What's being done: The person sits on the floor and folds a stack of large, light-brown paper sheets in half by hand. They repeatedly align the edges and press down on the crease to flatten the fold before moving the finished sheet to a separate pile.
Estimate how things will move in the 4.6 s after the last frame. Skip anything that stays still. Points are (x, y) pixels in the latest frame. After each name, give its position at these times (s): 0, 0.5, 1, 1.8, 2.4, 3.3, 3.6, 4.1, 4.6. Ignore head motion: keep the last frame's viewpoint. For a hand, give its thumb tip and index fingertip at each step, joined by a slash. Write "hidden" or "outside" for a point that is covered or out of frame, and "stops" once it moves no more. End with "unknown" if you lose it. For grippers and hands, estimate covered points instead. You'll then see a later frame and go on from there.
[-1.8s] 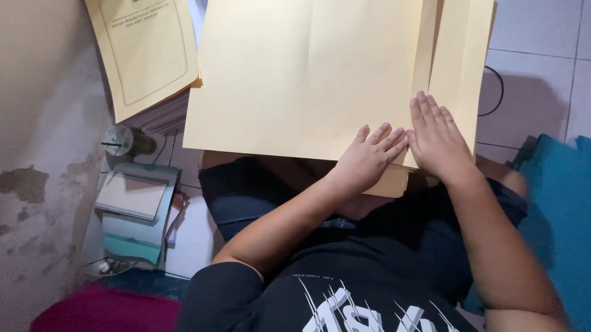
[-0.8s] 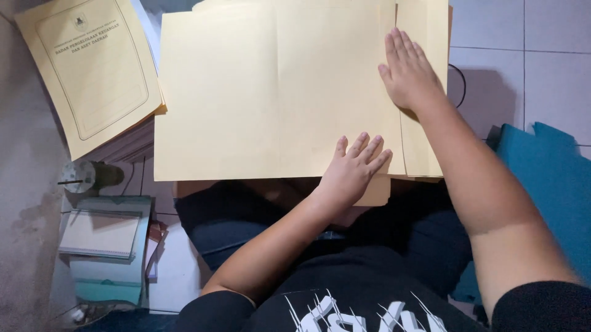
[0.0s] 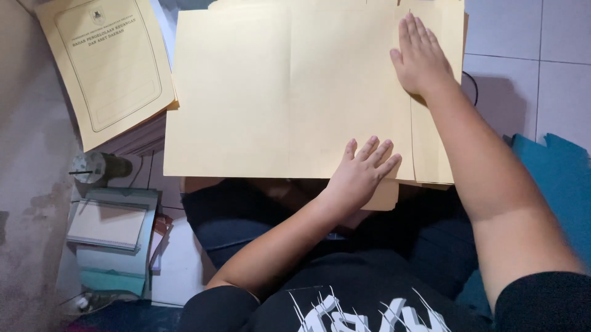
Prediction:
light-brown paper folder sheet: (294, 92) (296, 89) (387, 131) (340, 92) stops
left hand: (375, 174)/(397, 155) (386, 164)/(402, 157) (276, 183)/(270, 175) (301, 114)/(256, 68) (290, 79)/(271, 52) (298, 79)/(268, 50) (292, 79)/(269, 52) (299, 88)/(279, 60) (284, 91)/(259, 66)
right hand: (394, 49)/(404, 20) (436, 59)/(425, 52) (507, 99)/(519, 98) (395, 81)/(403, 58) (301, 64)/(305, 32) (375, 58)/(395, 23) (293, 71)/(284, 44) (377, 72)/(397, 40) (377, 72)/(398, 38)

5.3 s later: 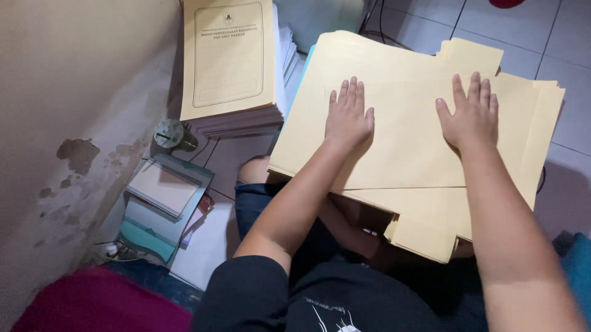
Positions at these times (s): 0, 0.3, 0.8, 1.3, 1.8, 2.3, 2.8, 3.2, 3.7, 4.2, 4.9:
light-brown paper folder sheet: (406, 136) (416, 134) (414, 133) (417, 131) (414, 134) (416, 136) (426, 138) (326, 75) (224, 44) (224, 52) (233, 50)
left hand: (371, 109)/(360, 82) (363, 147)/(342, 119) (355, 108)/(328, 83) (390, 97)/(388, 75) (376, 194)/(379, 165) (366, 207)/(369, 165) (331, 181)/(341, 169) (242, 139)/(255, 133) (216, 103)/(190, 83) (220, 118)/(192, 93) (271, 145)/(276, 142)
right hand: (440, 100)/(459, 76) (461, 129)/(489, 106) (465, 144)/(497, 121) (399, 93)/(406, 72) (470, 153)/(490, 130) (505, 157)/(503, 166) (564, 147)/(545, 126) (366, 128)/(372, 102) (263, 54)/(273, 26) (262, 78)/(283, 52) unknown

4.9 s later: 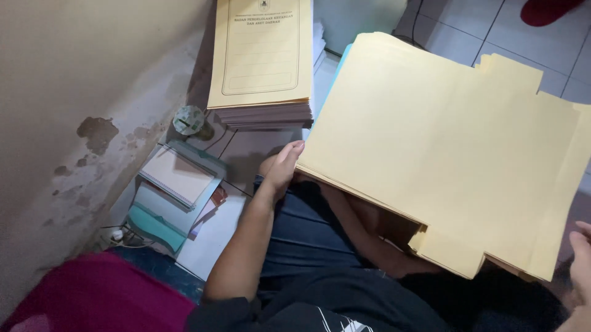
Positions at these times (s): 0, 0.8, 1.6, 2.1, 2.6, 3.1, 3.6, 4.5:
left hand: (300, 144)/(302, 141) (318, 158)/(318, 153) (313, 182)/(311, 178) (458, 275)/(463, 261) (449, 283)/(458, 278) (430, 279)/(436, 279) (383, 258)/(404, 248) (456, 202)/(466, 179)

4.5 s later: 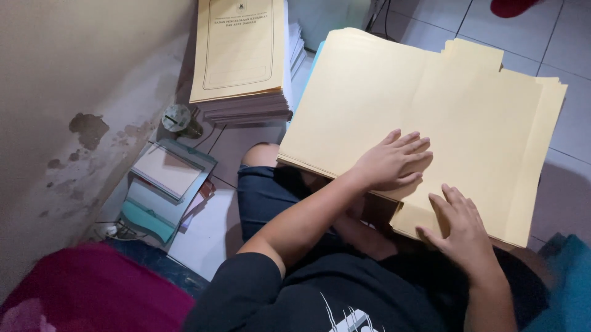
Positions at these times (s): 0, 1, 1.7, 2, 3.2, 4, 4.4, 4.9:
left hand: (421, 176)/(430, 154) (415, 173)/(426, 157) (397, 221)/(415, 178) (400, 227)/(418, 178) (418, 200)/(425, 168) (416, 173)/(433, 157) (414, 171)/(424, 148) (413, 169)/(426, 147)
right hand: (420, 230)/(432, 196) (419, 241)/(426, 203) (420, 244)/(433, 198) (421, 244)/(434, 199) (479, 208)/(475, 205) (430, 176)/(452, 156) (431, 171)/(452, 153) (420, 165)/(437, 142)

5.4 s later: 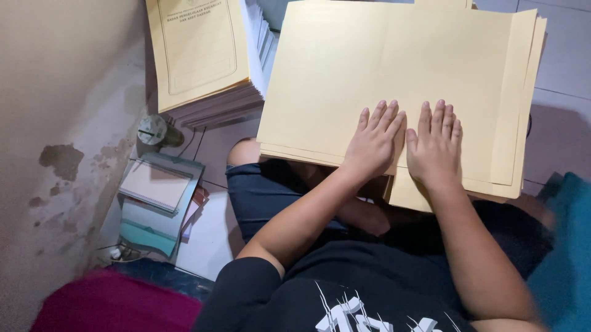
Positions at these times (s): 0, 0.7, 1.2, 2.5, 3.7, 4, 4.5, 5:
light-brown paper folder sheet: (390, 88) (396, 86) (393, 81) (393, 86) (384, 80) (378, 79) stops
left hand: (390, 140)/(403, 114) (391, 140)/(404, 114) (393, 142)/(405, 113) (411, 177)/(419, 161) (453, 162)/(456, 129) (463, 171)/(470, 135) (462, 164)/(465, 124) (463, 161)/(463, 118)
right hand: (409, 131)/(425, 107) (418, 139)/(433, 114) (404, 143)/(421, 117) (494, 174)/(514, 162) (460, 171)/(464, 152) (472, 160)/(470, 135) (469, 100)/(482, 71) (473, 72)/(488, 45)

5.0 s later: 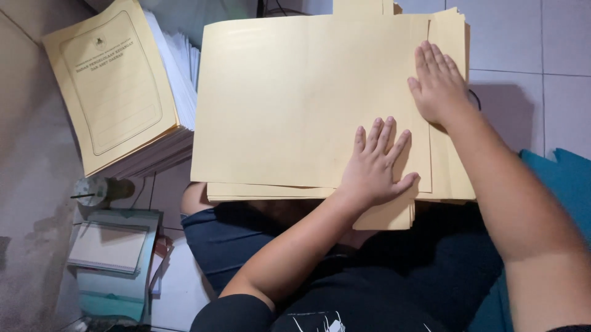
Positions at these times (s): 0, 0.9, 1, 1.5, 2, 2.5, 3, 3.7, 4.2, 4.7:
light-brown paper folder sheet: (314, 103) (312, 112) (313, 111) (307, 104) (309, 105) (305, 103) (363, 130) (356, 96) (335, 111) (338, 113)
left hand: (416, 175)/(407, 130) (415, 177)/(404, 131) (413, 177)/(403, 132) (415, 179)/(405, 133) (414, 176)/(404, 130) (416, 184)/(404, 135) (392, 244)/(409, 227) (218, 118)/(226, 105) (267, 121)/(233, 98) (314, 113)/(295, 82)
right hand: (410, 79)/(419, 48) (401, 59)/(414, 28) (398, 47)/(413, 17) (403, 103)/(417, 74) (402, 57)/(417, 28) (424, 114)/(436, 99) (533, 167)/(511, 147) (466, 79)/(470, 83) (411, 96)/(419, 77) (339, 110)/(336, 83)

